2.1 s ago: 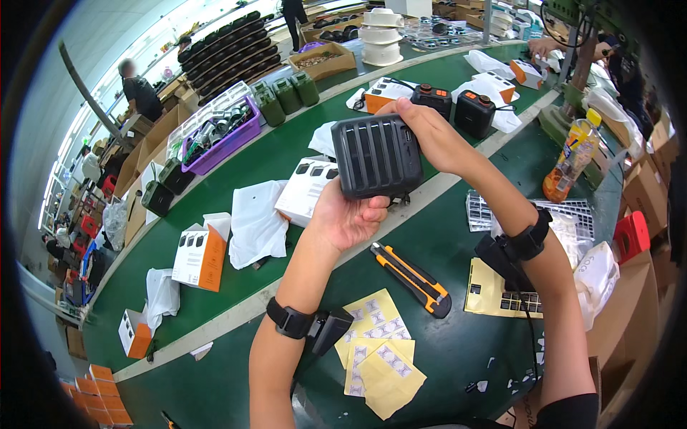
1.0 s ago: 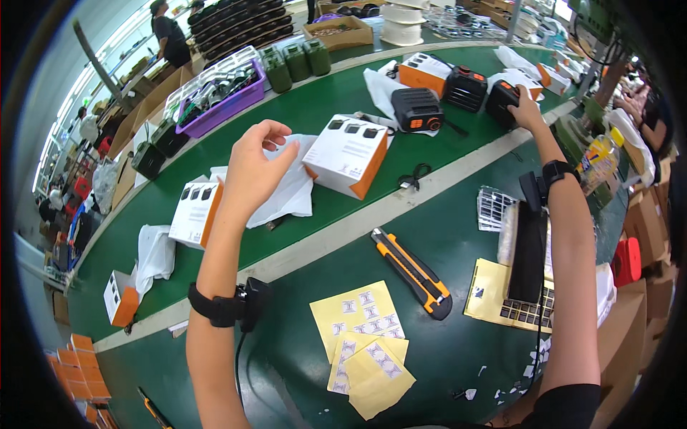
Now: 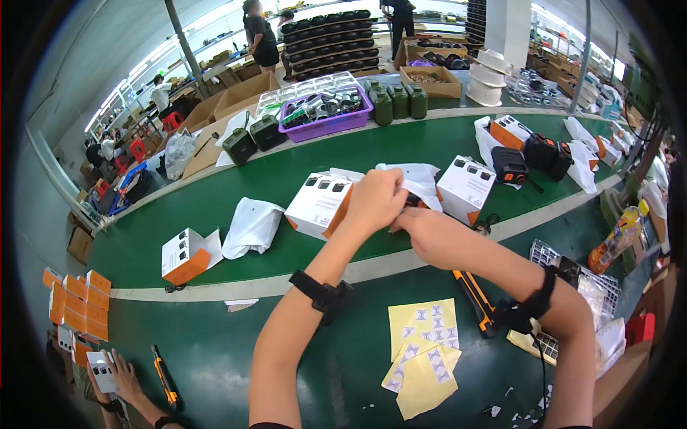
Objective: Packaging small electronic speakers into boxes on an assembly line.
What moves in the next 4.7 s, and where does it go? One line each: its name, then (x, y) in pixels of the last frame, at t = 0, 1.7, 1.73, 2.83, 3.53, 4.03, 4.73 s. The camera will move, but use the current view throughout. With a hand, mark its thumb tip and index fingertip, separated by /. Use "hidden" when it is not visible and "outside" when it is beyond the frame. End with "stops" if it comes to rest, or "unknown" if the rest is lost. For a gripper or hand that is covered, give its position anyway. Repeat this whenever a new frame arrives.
black portable speaker: (412, 201) (496, 188) (491, 187) (472, 179) (479, 180) (470, 192) (495, 176)
white protective bag: (412, 182) (499, 176) stops
white and orange box: (320, 205) (320, 205) (320, 205) (320, 205) (320, 205) (320, 205) (438, 185)
left hand: (400, 188)/(393, 188) (479, 158)/(475, 169) (474, 158)/(471, 166) (451, 163)/(464, 158) (451, 165)/(457, 154) (446, 161)/(467, 186) (439, 208)/(426, 163)
right hand: (412, 231)/(402, 226) (517, 224)/(513, 148) (514, 223)/(509, 148) (515, 173)/(514, 142) (492, 168)/(485, 150) (501, 162)/(474, 183) (506, 169)/(515, 161)

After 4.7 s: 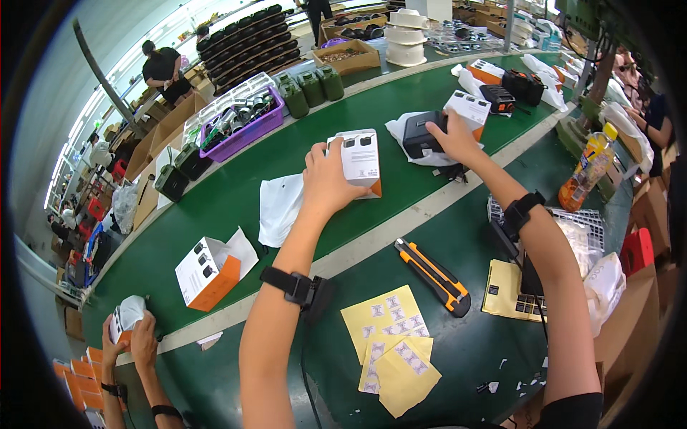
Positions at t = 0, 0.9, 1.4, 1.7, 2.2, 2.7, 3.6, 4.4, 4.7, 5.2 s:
black portable speaker: hidden hidden hidden hidden hidden (355, 160) (341, 154) (349, 183) (335, 169) (369, 159)
white protective bag: (280, 209) (280, 209) (312, 187) (326, 183) (341, 173) (329, 165) hidden (320, 155) stops
white and orange box: (355, 164) (372, 144) (368, 149) stops
left hand: (371, 185)/(344, 143) (368, 188)/(339, 132) (361, 197)/(326, 159) (321, 173)/(295, 161) (317, 159)/(320, 161) (290, 163)/(293, 165) (301, 138)/(356, 144) (350, 168)/(417, 192) (321, 168)/(378, 183) (170, 211)/(166, 214)
right hand: (436, 124)/(446, 113) (433, 130)/(428, 124) (418, 139)/(412, 120) (350, 234)/(345, 231) (316, 207)/(313, 210) (382, 108)/(377, 124) (401, 77)/(401, 99) (352, 73)/(360, 98) (350, 64)/(347, 91) (401, 165)/(401, 156)

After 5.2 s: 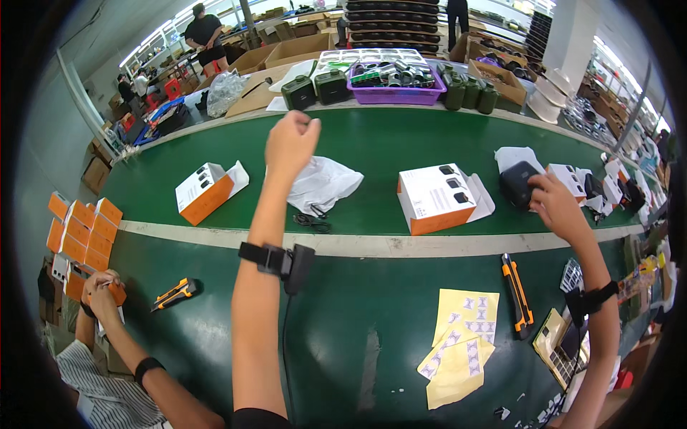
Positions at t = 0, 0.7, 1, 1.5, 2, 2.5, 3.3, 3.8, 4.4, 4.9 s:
black portable speaker: (521, 184) (566, 198) stops
black portable speaker: hidden hidden (403, 147) (407, 151) (366, 137) (371, 151) (396, 167) (413, 170) stops
white protective bag: (323, 184) (331, 181) (324, 190) (363, 171) stops
white protective bag: hidden (179, 171) (179, 171) (179, 171) (179, 171) (179, 171) (179, 171) (232, 158) (233, 165) (242, 147)
left hand: (316, 120)/(303, 121) (295, 163)/(300, 175) (279, 160)/(280, 173) (361, 107)/(389, 121) (330, 105)/(373, 119) (388, 152)/(442, 187) (231, 150)/(216, 134) (214, 140)/(212, 131) (234, 143)/(221, 156) (232, 136)/(228, 154)
right hand: (536, 203)/(540, 196) (350, 206)/(361, 209) (424, 90)/(425, 119) (463, 58)/(467, 106) (434, 78)/(428, 110) (405, 57)/(402, 96) (407, 217)/(422, 207) (351, 174)/(362, 167) (359, 233)/(355, 215) (359, 236)/(360, 216)

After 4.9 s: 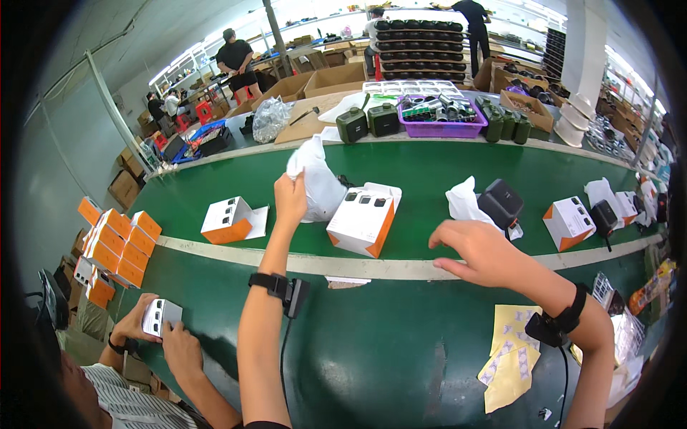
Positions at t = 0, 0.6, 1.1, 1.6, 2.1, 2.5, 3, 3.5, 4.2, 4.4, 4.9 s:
black portable speaker: hidden hidden (274, 192) (269, 179) (280, 174) (290, 174) (309, 169) (357, 155) (412, 199) (405, 201) (390, 180)
white protective bag: (316, 180) (296, 180) (295, 147) (375, 214) stops
left hand: (305, 168)/(298, 185) (269, 190)/(285, 177) (290, 201)/(293, 205) (290, 211)/(293, 214) (277, 224)/(286, 222) (289, 218)/(295, 220) (301, 215)/(307, 217) (343, 160)/(357, 149) (368, 152)/(393, 164) (358, 152)/(388, 167) (349, 166)/(365, 188)
right hand: (442, 264)/(443, 247) (325, 145)/(347, 159) (293, 95)/(303, 101) (346, 158)/(356, 136) (285, 188)/(280, 167) (295, 191)/(291, 164) (321, 187)/(330, 150) (355, 195)/(412, 134) (446, 164)/(415, 182) (445, 162)/(410, 193) (435, 173)/(401, 180)

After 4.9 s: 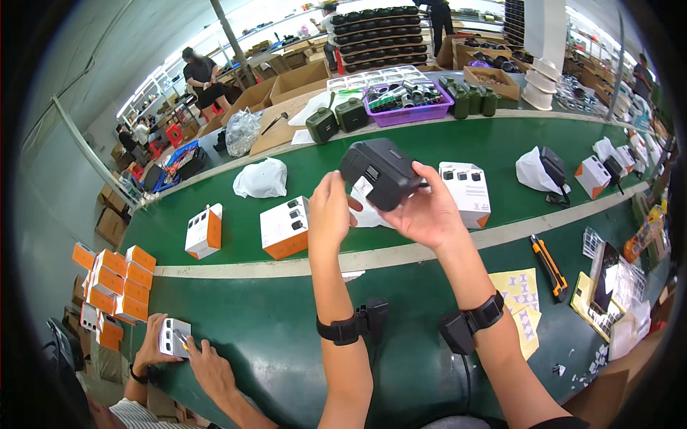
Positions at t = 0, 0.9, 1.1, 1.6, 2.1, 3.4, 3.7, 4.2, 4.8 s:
black portable speaker: (379, 174) (489, 181) stops
black portable speaker: hidden hidden hidden (268, 185) (287, 184) (275, 195) (296, 213) (333, 189) (336, 201)
white protective bag: (261, 178) (261, 178) (276, 176) (249, 156) (334, 168) stops
left hand: (334, 167)/(353, 184) (306, 180)/(318, 204) (280, 198)/(293, 218) (266, 196)/(282, 214) (212, 226)/(226, 229) (245, 189)/(269, 170) (269, 182)/(289, 179) (282, 172)/(319, 179) (303, 162)/(314, 175)
right hand: (419, 159)/(386, 171) (309, 152)/(306, 135) (302, 180)/(299, 174) (246, 111)/(244, 120) (272, 180)/(273, 169) (318, 225)/(312, 164) (331, 241)/(310, 157) (367, 156)/(346, 180) (379, 151)/(349, 221)

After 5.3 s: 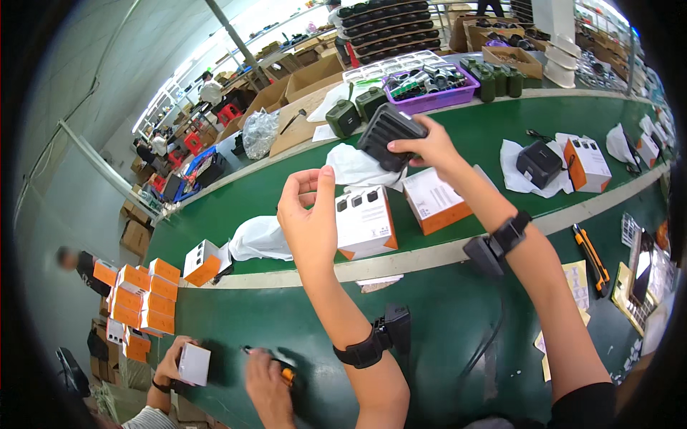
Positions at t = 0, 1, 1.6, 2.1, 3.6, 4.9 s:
black portable speaker: (391, 137) (355, 184) stops
black portable speaker: hidden hidden (283, 273) (295, 239) (314, 188) (395, 166)
white protective bag: (261, 238) (268, 227) (369, 210) stops
left hand: (329, 165)/(323, 176) (298, 171)/(305, 181) (213, 233)/(230, 229) (209, 239)/(224, 233) (330, 177)/(341, 167) (374, 196)/(367, 174)
right hand: (394, 148)/(402, 128) (241, 166)/(256, 178) (341, 222)/(327, 197) (300, 236)/(299, 214) (367, 137)/(381, 126) (399, 165)/(407, 146)

